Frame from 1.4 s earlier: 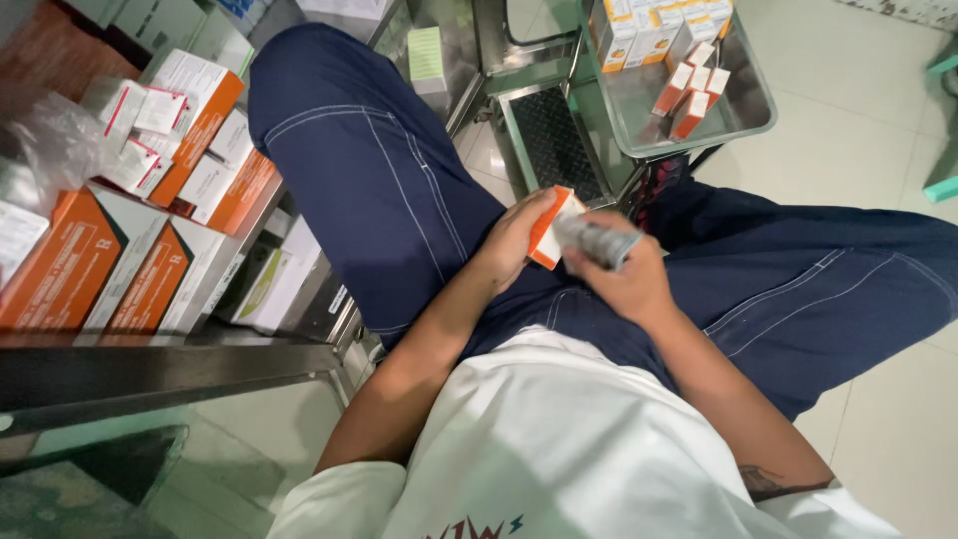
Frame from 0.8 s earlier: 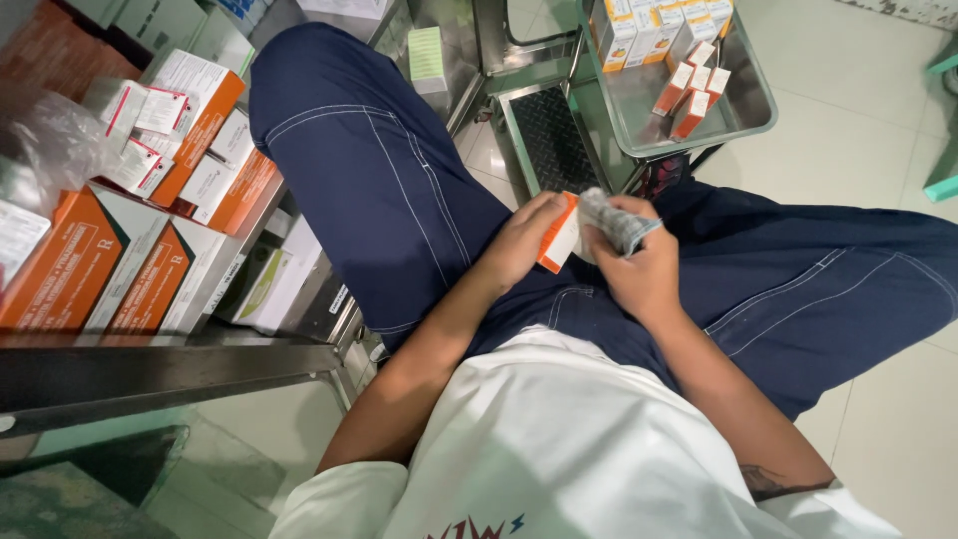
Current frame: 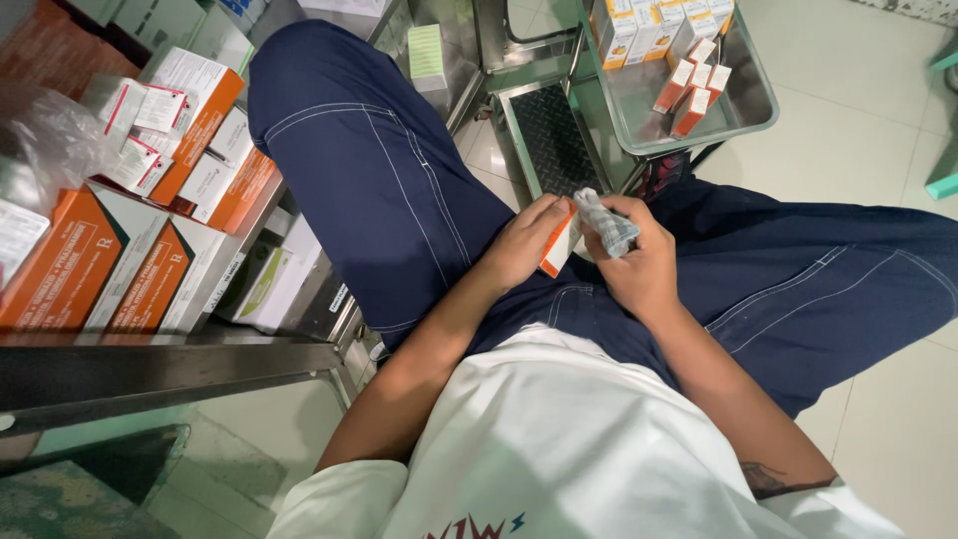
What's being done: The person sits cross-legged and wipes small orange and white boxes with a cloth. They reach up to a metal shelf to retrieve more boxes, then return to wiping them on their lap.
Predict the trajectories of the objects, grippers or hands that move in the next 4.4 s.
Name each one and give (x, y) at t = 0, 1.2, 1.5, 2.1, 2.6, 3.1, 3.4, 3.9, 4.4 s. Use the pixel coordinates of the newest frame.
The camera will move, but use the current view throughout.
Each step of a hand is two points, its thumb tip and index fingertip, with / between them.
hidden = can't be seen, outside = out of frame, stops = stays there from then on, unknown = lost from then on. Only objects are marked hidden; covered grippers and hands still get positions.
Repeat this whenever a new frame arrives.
small orange and white box: (560, 240) (557, 226) (555, 226) (551, 224) (552, 231) (551, 227) (552, 224) (554, 223) (571, 215)
grey wiping cloth: (606, 223) (587, 248) (629, 214) (593, 256) (618, 226) (594, 252) (597, 251) (603, 252) (650, 223)
left hand: (564, 203)/(576, 219) (553, 196)/(571, 198) (561, 201)/(561, 203) (560, 203)/(558, 186) (563, 203)/(569, 191) (558, 200)/(562, 189) (562, 200)/(567, 186) (573, 210)/(566, 181) (582, 224)/(586, 172)
right hand: (585, 226)/(599, 201) (567, 264)/(572, 231) (595, 222)/(615, 198) (568, 271)/(569, 245) (594, 229)/(611, 207) (563, 267)/(573, 222) (566, 260)/(582, 204) (571, 262)/(586, 206) (629, 228)/(625, 206)

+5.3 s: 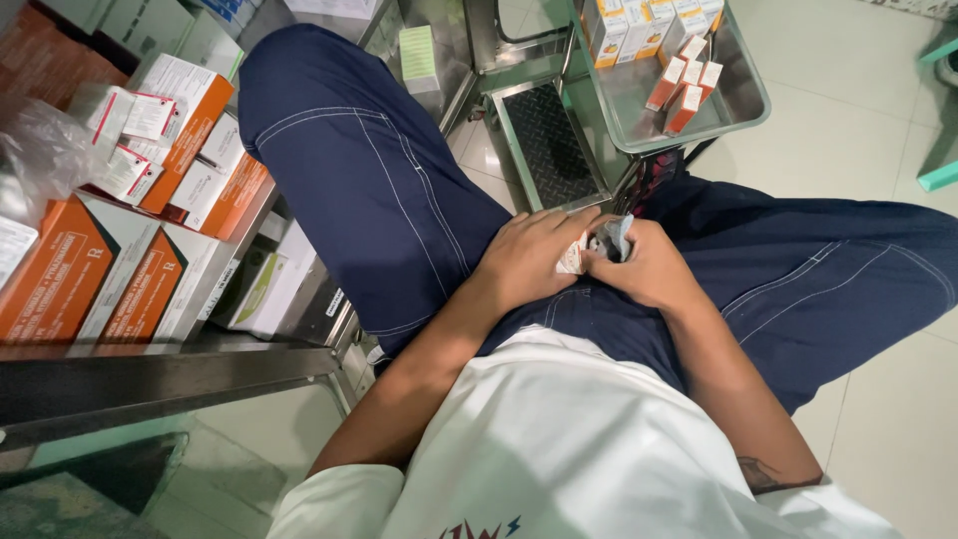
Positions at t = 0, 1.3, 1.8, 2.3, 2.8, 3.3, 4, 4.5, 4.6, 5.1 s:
small orange and white box: (572, 255) (573, 233) (572, 220) (572, 231) (570, 229) (575, 229) (590, 220) (593, 217) (591, 216) (575, 212)
grey wiping cloth: (611, 238) (616, 246) (619, 247) (615, 250) (615, 242) (618, 238) (631, 240) (627, 246) (626, 245) (651, 231)
left hand: (577, 274)/(597, 210) (578, 259)/(587, 183) (582, 247)/(576, 174) (571, 255)/(580, 184) (577, 262)/(582, 197) (577, 257)/(585, 209) (591, 236)/(596, 206) (593, 220)/(591, 204) (590, 218)/(588, 202) (590, 223)/(583, 198)
right hand: (588, 263)/(587, 253) (596, 241)/(585, 217) (589, 249)/(579, 232) (590, 268)/(573, 251) (586, 263)/(575, 251) (585, 266)/(578, 250) (604, 236)/(600, 236) (601, 231)/(598, 227) (600, 232)/(597, 223) (609, 219)/(621, 185)

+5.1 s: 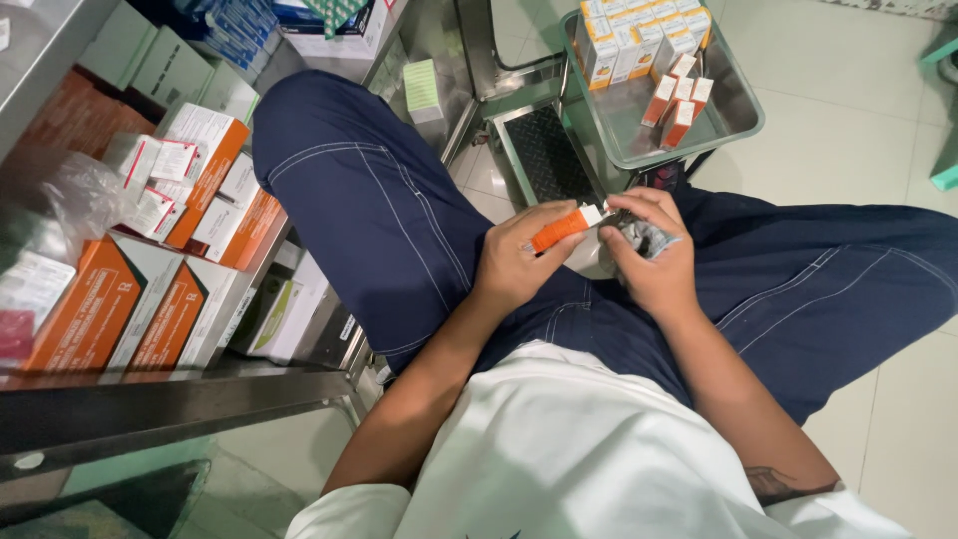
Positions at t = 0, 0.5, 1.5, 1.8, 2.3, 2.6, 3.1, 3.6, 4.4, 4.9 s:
small orange and white box: (566, 228) (564, 221) (579, 239) (579, 242) (574, 240) (574, 234) (576, 238) (574, 240) (579, 251) (576, 257)
grey wiping cloth: (641, 243) (638, 246) (639, 254) (639, 249) (634, 250) (630, 250) (629, 250) (630, 250) (623, 254) (617, 259)
left hand: (581, 237)/(573, 214) (569, 229)/(556, 208) (571, 232)/(575, 213) (571, 240)/(577, 224) (577, 240)/(583, 224) (576, 243)/(582, 212) (578, 242)/(591, 216) (576, 242)/(589, 217) (572, 243)/(584, 228) (568, 245)/(575, 238)
right hand: (600, 233)/(609, 200) (593, 241)/(602, 220) (595, 235)/(600, 230) (593, 237)/(599, 220) (605, 227)/(599, 230) (603, 231)/(600, 227) (602, 232)/(603, 226) (605, 242)/(606, 240) (593, 245)/(595, 239) (584, 251)/(588, 243)

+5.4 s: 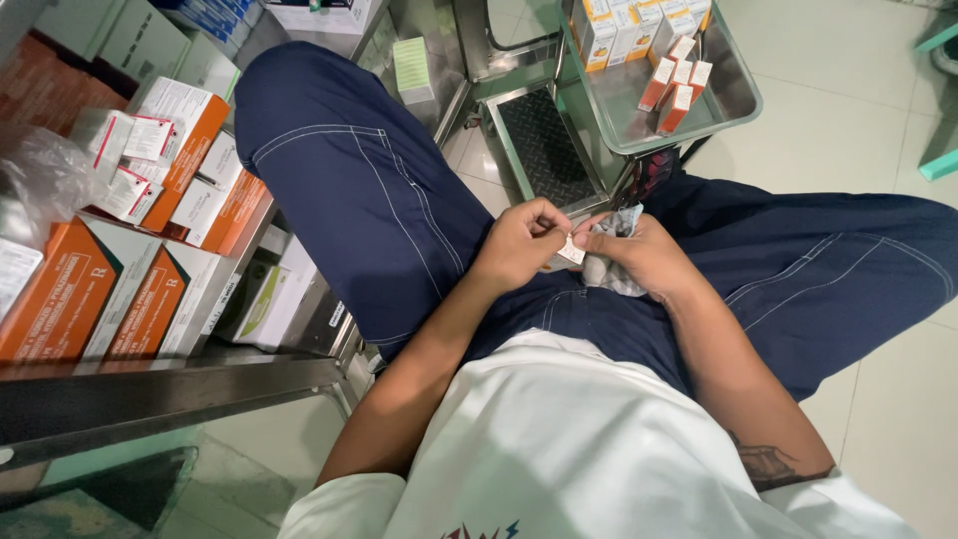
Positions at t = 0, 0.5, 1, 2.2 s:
left hand: (562, 237)/(569, 231) (562, 231)/(570, 214) (578, 259)/(582, 225) (553, 257)/(551, 221)

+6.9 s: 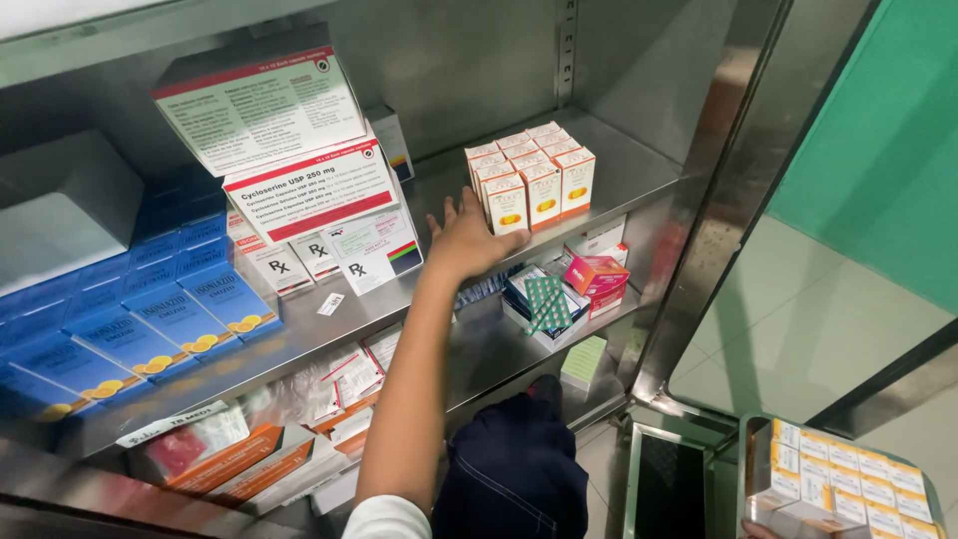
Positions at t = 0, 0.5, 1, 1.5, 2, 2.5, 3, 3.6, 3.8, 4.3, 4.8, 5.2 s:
small orange and white box: (506, 205) (507, 198) (504, 191) (494, 186) (496, 198) (496, 198) (496, 198) hidden hidden hidden hidden hidden
small orange and white box: hidden hidden hidden hidden hidden hidden hidden hidden (726, 454) (753, 483) (778, 511) (798, 532)
left hand: (526, 235)/(467, 192) (530, 223)/(470, 183) (537, 218)/(485, 192) (527, 215)/(488, 177) (517, 203)/(487, 148) (563, 218)/(566, 214) (601, 225)/(607, 202) (601, 325)/(613, 299) (608, 386)/(610, 373) outside outside/(771, 489) (755, 535)/(765, 494)

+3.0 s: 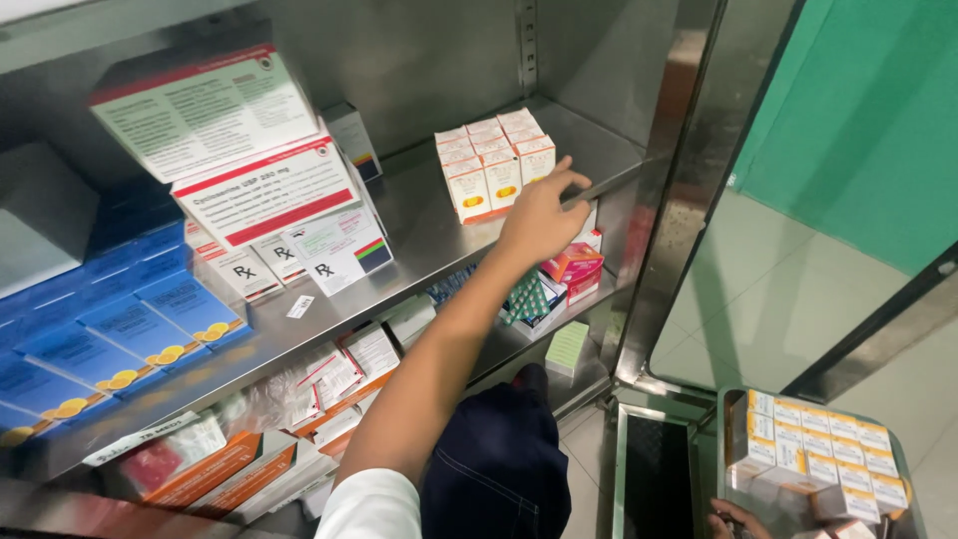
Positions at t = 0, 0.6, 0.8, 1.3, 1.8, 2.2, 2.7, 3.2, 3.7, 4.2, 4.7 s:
small orange and white box: hidden hidden (717, 432) (745, 459) (772, 486) (793, 506) outside outside outside outside outside
left hand: (579, 210)/(585, 187) (584, 310)/(596, 283) (596, 371)/(598, 359) outside/(798, 533) outside/(767, 466) (752, 511)/(761, 471) (695, 533)/(709, 498) outside outside outside outside
right hand: (709, 518)/(711, 497) outside/(672, 528) outside outside outside outside outside outside outside outside outside

